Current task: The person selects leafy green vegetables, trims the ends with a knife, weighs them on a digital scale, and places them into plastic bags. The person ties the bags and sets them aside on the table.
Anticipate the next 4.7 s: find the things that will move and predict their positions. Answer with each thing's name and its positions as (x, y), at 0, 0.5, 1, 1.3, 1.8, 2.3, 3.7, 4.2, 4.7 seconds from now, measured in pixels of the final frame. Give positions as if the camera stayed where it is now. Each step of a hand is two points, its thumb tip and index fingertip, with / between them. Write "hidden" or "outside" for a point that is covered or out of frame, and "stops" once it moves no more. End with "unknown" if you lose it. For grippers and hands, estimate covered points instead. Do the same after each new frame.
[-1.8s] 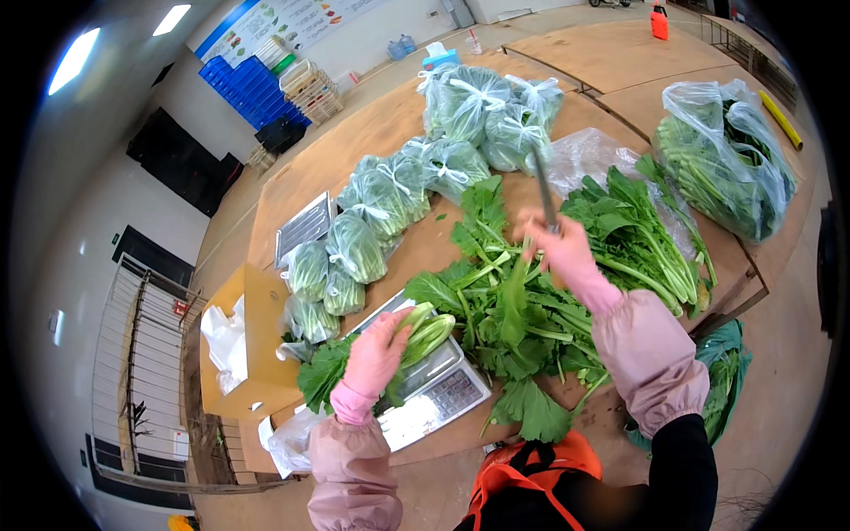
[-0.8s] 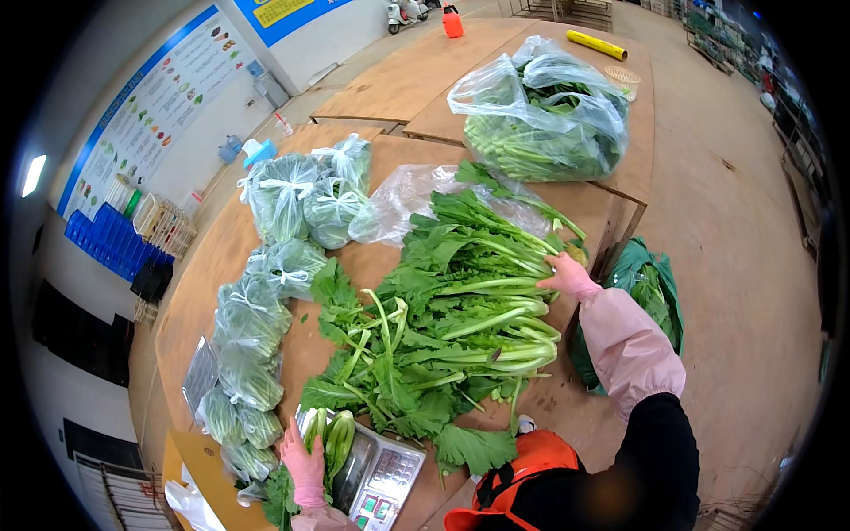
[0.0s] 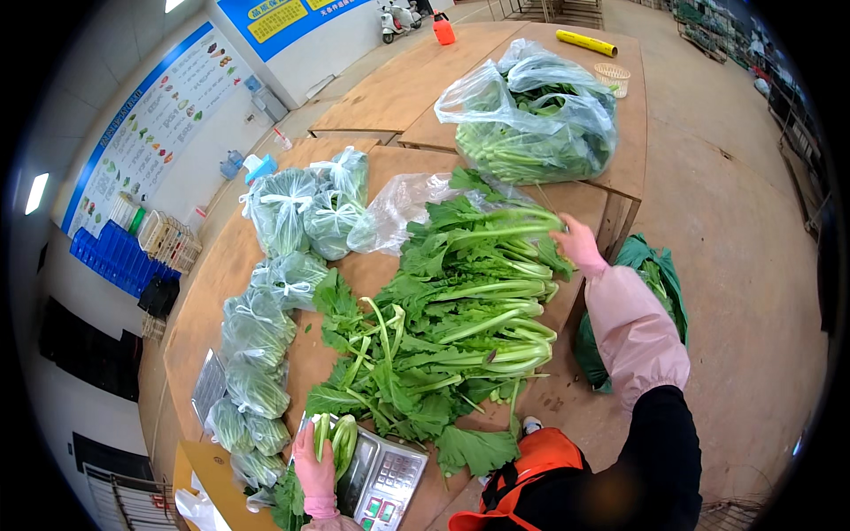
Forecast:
kitchen knife: (560, 223) (461, 268) (364, 367) (361, 316) (495, 262) (508, 269) (549, 249) (538, 211) (405, 223)
leafy green stalk: (494, 228) (379, 304) (381, 398) (376, 426) (257, 495) (308, 460) hidden hidden hidden
leafy green stalk: hidden hidden hidden hidden hidden hidden (489, 252) (483, 237) (346, 342)
left hand: (328, 446)/(310, 424) (411, 351)/(341, 296) (382, 393)/(339, 350) (362, 419)/(328, 377) (197, 471)/(189, 436) (322, 443)/(307, 419) (302, 427)/(295, 430) (296, 424)/(272, 416) (372, 369)/(315, 314)
right hand: (552, 233)/(557, 218) (439, 302)/(412, 247) (408, 352)/(356, 336) (404, 320)/(385, 314) (490, 269)/(487, 267) (504, 276)/(500, 273) (543, 265)/(549, 255) (526, 236)/(531, 238) (399, 301)/(392, 287)

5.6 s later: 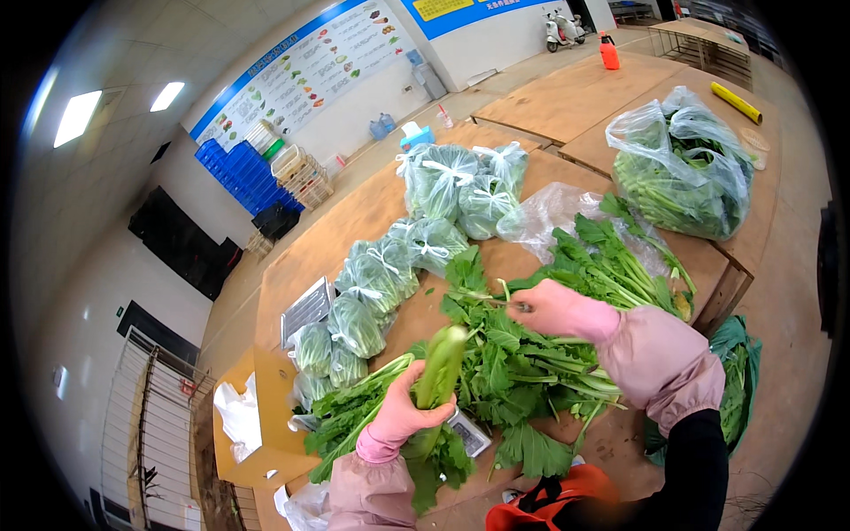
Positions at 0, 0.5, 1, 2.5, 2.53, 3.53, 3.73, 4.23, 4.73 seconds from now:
kitchen knife: (502, 303) (496, 314) (484, 291) (657, 243) (657, 243) (671, 276) (654, 288) (667, 221) (648, 225)
leafy green stalk: (436, 405) (458, 422) (467, 408) (376, 396) (376, 395) hidden hidden hidden hidden
leafy green stalk: hidden hidden hidden hidden hidden (618, 267) (618, 267) (614, 227) (618, 253)
left hand: (455, 406)/(443, 367) (472, 442)/(497, 383) (453, 382)/(468, 358) (393, 419)/(377, 380) (393, 419)/(376, 380) (378, 411)/(364, 380) (380, 414)/(368, 384) (402, 397)/(395, 368) (420, 412)/(419, 391)
right hand: (518, 316)/(519, 308) (491, 367)/(457, 339) (462, 312)/(462, 303) (657, 243)/(658, 243) (657, 243)/(658, 243) (669, 291)/(675, 287) (650, 298)/(658, 291) (656, 217)/(659, 219) (642, 328)/(651, 315)

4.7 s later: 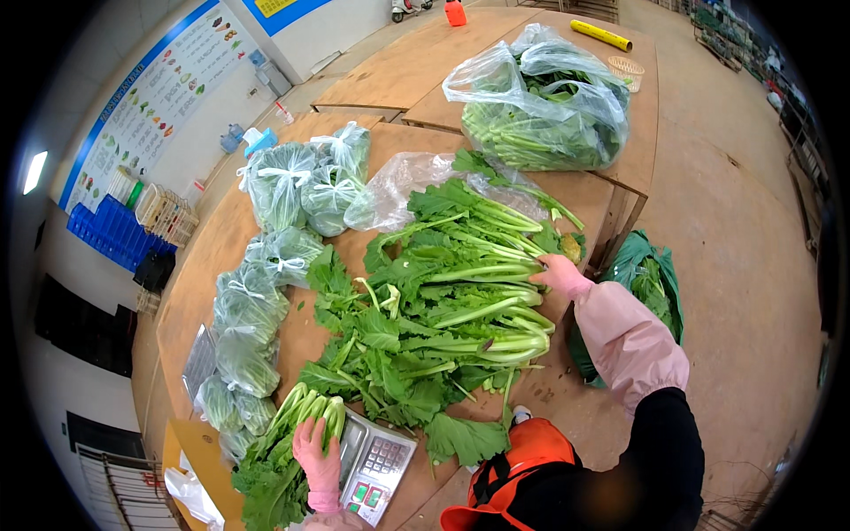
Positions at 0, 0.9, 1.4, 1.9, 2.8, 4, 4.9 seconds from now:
kitchen knife: (505, 178) (363, 268) (378, 295) (413, 162) (499, 215) (565, 233) hidden
leafy green stalk: (478, 275) (372, 354) (377, 346) (362, 419) (357, 422) (286, 427) hidden
left hand: (333, 442)/(322, 423) (401, 362)/(326, 278) (393, 357)/(341, 299) (364, 424)/(375, 367) (378, 447)/(371, 385) (278, 421)/(262, 392) (303, 427)/(278, 400)
right hand: (530, 279)/(537, 262) (390, 325)/(360, 269) (395, 312)/(375, 283) (430, 184)/(425, 166) (495, 227)/(501, 228) (563, 234)/(560, 230) (564, 240)/(562, 235)

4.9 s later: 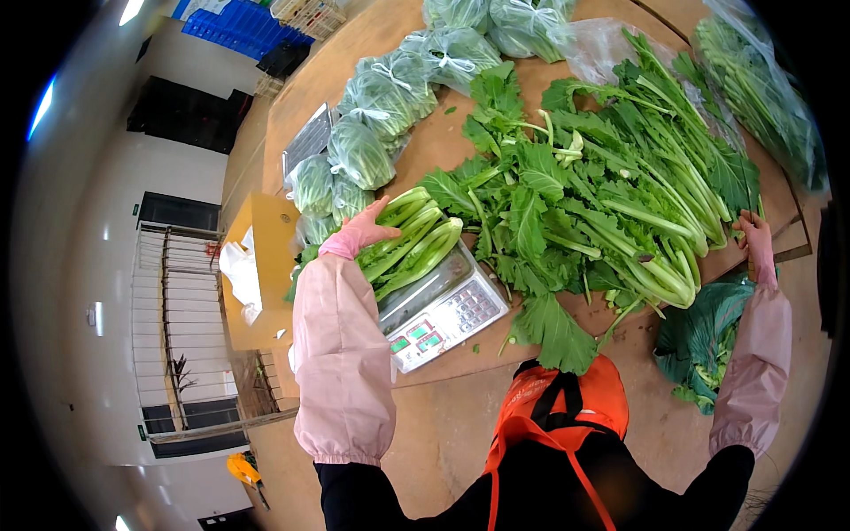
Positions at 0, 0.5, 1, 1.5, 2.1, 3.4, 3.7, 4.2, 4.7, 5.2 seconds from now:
bunch of leafy greens: (392, 246) (392, 246) (392, 246) (392, 246) (408, 248) (356, 244) (283, 255) (228, 339) (240, 372) (293, 357)
left hand: (401, 235)/(385, 197) (411, 224)/(385, 188) (302, 292)/(273, 264) (296, 349)/(282, 338) (378, 217)/(380, 190) (335, 296)/(287, 249) (294, 319)/(226, 301) (244, 397)/(206, 355) (237, 413)/(228, 380) (264, 413)/(242, 378)
right hand: (743, 218)/(741, 212) (742, 205)/(746, 192) (734, 186)/(737, 171) (560, 220)/(547, 198) (439, 270)/(448, 264) (348, 288)/(369, 231) (276, 328)/(260, 228) (225, 411)/(175, 348) (239, 441)/(201, 380) (289, 397)/(282, 352)

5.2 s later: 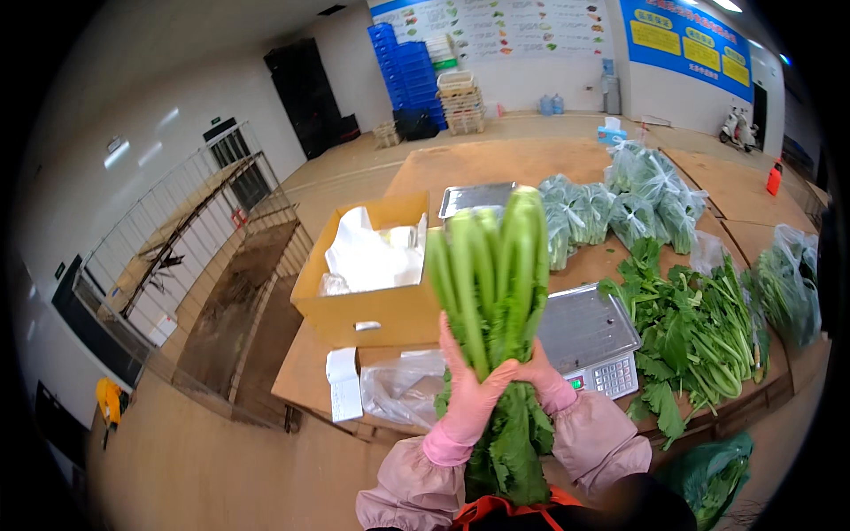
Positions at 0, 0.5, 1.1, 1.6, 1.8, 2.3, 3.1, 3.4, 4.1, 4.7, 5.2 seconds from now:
bunch of leafy greens: (494, 339) (523, 399) (448, 459) (442, 466) (448, 440) (474, 406) (555, 355) (581, 315) (606, 295) (653, 331) (566, 314)
translucent plastic bag: (402, 389) (402, 389) (442, 373) (387, 377) (430, 391) (473, 366) (599, 342) (612, 309) (608, 280) (611, 269) (594, 269)
left hand: (513, 362)/(447, 314) (414, 379)/(366, 363) (352, 325)/(355, 335) (283, 340)/(297, 362) (338, 443)/(346, 450) (404, 517)/(396, 505) (572, 506)/(577, 495) (493, 420)/(492, 403) (542, 417)/(544, 410) (495, 332)/(503, 349) (502, 250)/(516, 234)
right hand: (494, 372)/(497, 324) (541, 368)/(513, 369) (495, 442)/(470, 450) (459, 443)/(440, 453) (475, 421)/(456, 428) (527, 395)/(507, 392) (640, 322)/(623, 305) (653, 311)/(636, 292) (655, 262)/(642, 245) (624, 275)/(630, 290) (657, 315)/(675, 288)

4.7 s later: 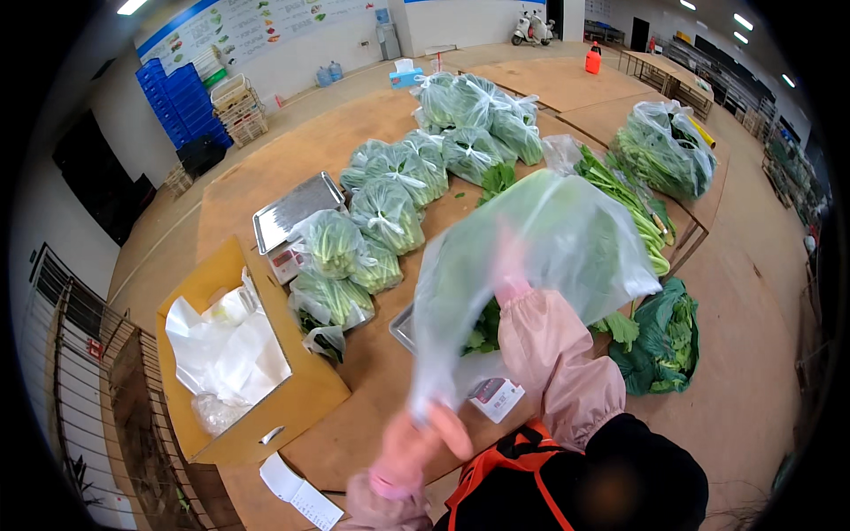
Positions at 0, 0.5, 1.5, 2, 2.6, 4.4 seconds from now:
bunch of leafy greens: (538, 252) (452, 299) (483, 289) stops
translucent plastic bag: (531, 259) (493, 269) (497, 281) (475, 295) (472, 302) (459, 294)
left hand: (436, 423)/(452, 425) (370, 310)/(371, 269) (524, 266)/(486, 202) (517, 273)/(511, 264) (456, 300)/(441, 262) (529, 303)/(515, 320)
right hand: (495, 224)/(504, 233) (567, 256)/(577, 221) (510, 257)/(501, 253) (475, 220)/(465, 211) (502, 193)/(508, 205) (440, 191)/(428, 186)

